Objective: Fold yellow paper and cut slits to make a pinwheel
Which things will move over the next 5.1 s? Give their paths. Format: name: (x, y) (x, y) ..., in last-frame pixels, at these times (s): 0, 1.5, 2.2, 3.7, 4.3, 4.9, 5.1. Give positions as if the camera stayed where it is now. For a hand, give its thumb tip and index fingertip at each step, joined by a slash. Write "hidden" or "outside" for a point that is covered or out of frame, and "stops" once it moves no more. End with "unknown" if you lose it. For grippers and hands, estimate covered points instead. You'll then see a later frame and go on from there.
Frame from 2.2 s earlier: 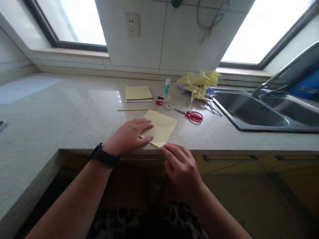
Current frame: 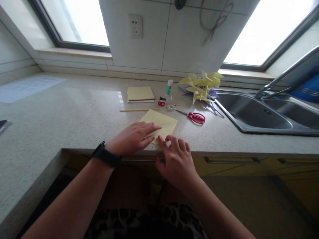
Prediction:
left hand: (156, 140)/(162, 129) (157, 140)/(161, 132) (155, 140)/(159, 139) (149, 145)/(159, 130) (148, 143)/(159, 135) (149, 142)/(162, 133) (149, 143)/(160, 135)
right hand: (159, 155)/(159, 136) (151, 154)/(157, 128) (155, 153)/(159, 128) (148, 153)/(158, 129) (145, 153)/(157, 128) (154, 149)/(157, 132) (153, 150)/(158, 134)

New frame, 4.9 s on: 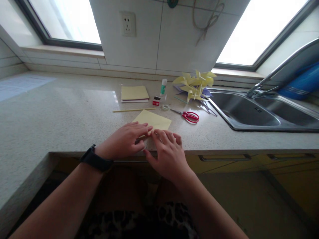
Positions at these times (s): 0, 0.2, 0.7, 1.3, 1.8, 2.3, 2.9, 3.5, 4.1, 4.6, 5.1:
yellow square paper sheet: (152, 122) (152, 123) (153, 123) (152, 122) (149, 122) (151, 125) (149, 128) (151, 135) (151, 134) (151, 135) (150, 136)
left hand: (143, 142)/(156, 132) (142, 143)/(154, 135) (142, 143)/(152, 129) (142, 143)/(150, 130) (147, 143)/(151, 138) (147, 149)/(149, 143) (150, 149)/(151, 138) (143, 155)/(151, 149) (142, 157)/(151, 148) (143, 159)/(150, 146) (141, 157)/(148, 150)
right hand: (147, 150)/(151, 132) (147, 150)/(151, 134) (144, 154)/(151, 134) (144, 151)/(152, 129) (150, 155)/(151, 133) (157, 153)/(152, 141) (157, 156)/(154, 138) (163, 153)/(159, 150) (163, 152)/(159, 149) (163, 152)/(160, 147) (164, 153)/(161, 153)

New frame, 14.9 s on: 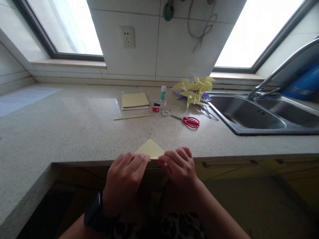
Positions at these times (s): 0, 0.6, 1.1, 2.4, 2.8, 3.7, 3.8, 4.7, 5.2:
yellow square paper sheet: (151, 151) (150, 152) (149, 152) (164, 162) (167, 181) (163, 184) stops
left hand: (145, 162)/(150, 158) (145, 164)/(151, 157) (145, 162)/(150, 157) (152, 169)/(156, 171) (168, 186)/(166, 191) (165, 193)/(166, 189) (165, 194)/(167, 189) (166, 198)/(169, 190) (165, 200)/(163, 189)
right hand: (160, 160)/(160, 160) (158, 160)/(159, 160) (159, 160)/(158, 158) (177, 156)/(194, 136) (160, 179)/(163, 179) (157, 178)/(163, 182) (157, 177)/(161, 180) (158, 177)/(163, 180) (159, 175)/(164, 178)

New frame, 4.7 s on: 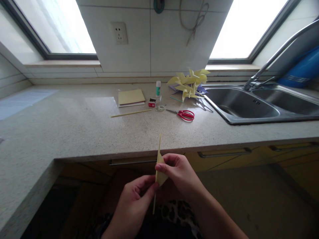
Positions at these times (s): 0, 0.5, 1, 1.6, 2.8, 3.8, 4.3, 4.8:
yellow square paper sheet: (159, 173) (160, 172) (160, 173) (160, 167) (160, 168) (158, 168) (158, 166) (156, 166)
left hand: (161, 184)/(165, 177) (161, 186)/(160, 177) (163, 187)/(164, 181) (158, 179)/(159, 171) (161, 182)/(162, 182) (161, 178)/(164, 180) (162, 173)/(164, 171) (161, 172)/(160, 171)
right hand: (153, 165)/(159, 169) (154, 163)/(159, 166) (155, 163)/(160, 165) (156, 156)/(159, 160) (158, 159)/(158, 157) (158, 162)/(154, 158) stops

